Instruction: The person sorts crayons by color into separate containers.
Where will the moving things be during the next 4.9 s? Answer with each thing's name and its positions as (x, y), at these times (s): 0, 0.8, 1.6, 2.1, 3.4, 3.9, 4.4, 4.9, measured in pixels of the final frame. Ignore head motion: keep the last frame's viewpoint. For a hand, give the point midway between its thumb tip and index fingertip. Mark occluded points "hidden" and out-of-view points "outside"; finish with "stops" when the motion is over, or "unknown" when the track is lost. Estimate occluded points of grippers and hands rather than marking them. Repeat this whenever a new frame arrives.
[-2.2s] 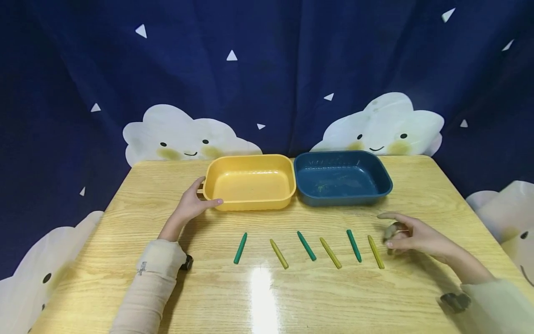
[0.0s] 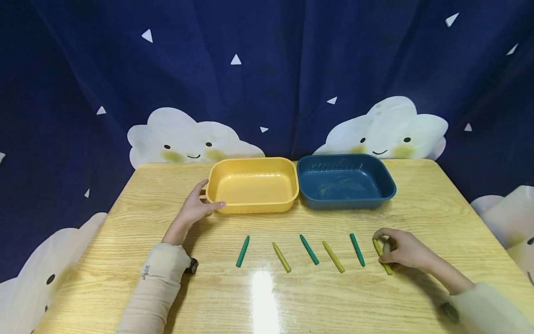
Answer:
yellow crayon: (382, 256) (384, 246) (380, 227) (376, 215) (352, 182) (343, 168) (330, 153) (306, 146)
right hand: (376, 249) (381, 236) (378, 219) (374, 206) (351, 172) (341, 159) (328, 147) (306, 138)

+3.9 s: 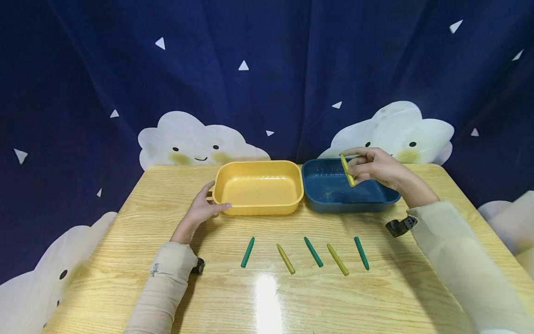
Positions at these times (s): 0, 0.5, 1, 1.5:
yellow crayon: (347, 171) (335, 156) (311, 149) (289, 141)
right hand: (346, 162) (333, 150) (311, 141) (289, 136)

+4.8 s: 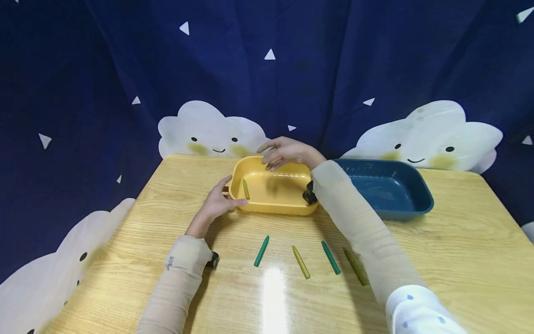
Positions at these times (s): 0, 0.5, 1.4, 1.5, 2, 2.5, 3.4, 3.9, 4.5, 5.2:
right hand: (263, 157) (272, 157) (300, 172) (303, 175) (319, 189) (333, 207) (356, 246) (355, 257) (353, 259) (363, 260)

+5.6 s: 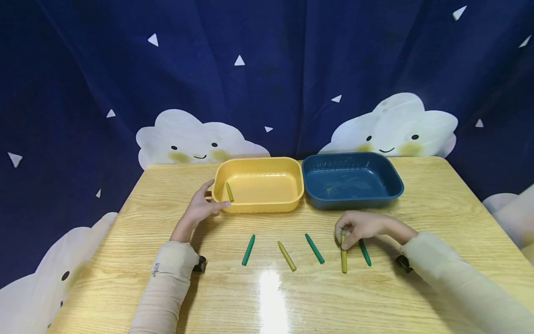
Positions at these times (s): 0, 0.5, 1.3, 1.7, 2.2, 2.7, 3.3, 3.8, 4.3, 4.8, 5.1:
yellow crayon: (344, 253) (343, 241) (336, 221) (332, 211) (325, 198) (315, 188) (306, 175) (296, 164) (285, 157) (274, 151) (267, 148)
right hand: (345, 246) (346, 236) (344, 217) (340, 208) (333, 196) (324, 184) (315, 171) (305, 160) (292, 154) (282, 148) (274, 144)

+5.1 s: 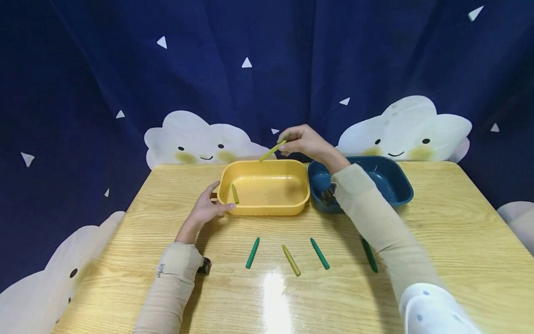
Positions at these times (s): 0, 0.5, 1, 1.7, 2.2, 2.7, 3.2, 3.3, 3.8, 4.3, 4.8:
yellow crayon: (273, 150) (261, 145) (253, 148) (246, 169) (247, 184) (249, 190) stops
right hand: (281, 147) (268, 141) (260, 144) (252, 165) (255, 178) (257, 182) (256, 171) (255, 168) (256, 162) (270, 168) (284, 187)

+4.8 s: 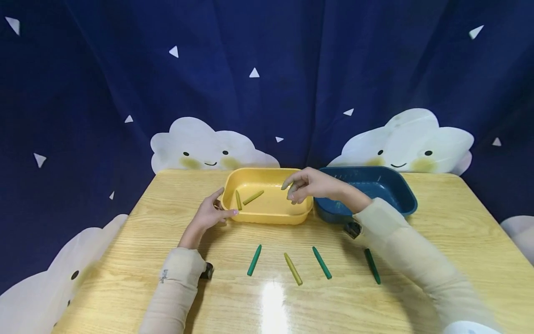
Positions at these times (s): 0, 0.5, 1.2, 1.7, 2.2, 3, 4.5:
yellow crayon: (293, 268) (293, 268) (293, 268) (293, 268) (293, 268) (293, 265) (294, 238)
right hand: (288, 194) (291, 221) (290, 246) (289, 257) (289, 258) (296, 260) (301, 230)

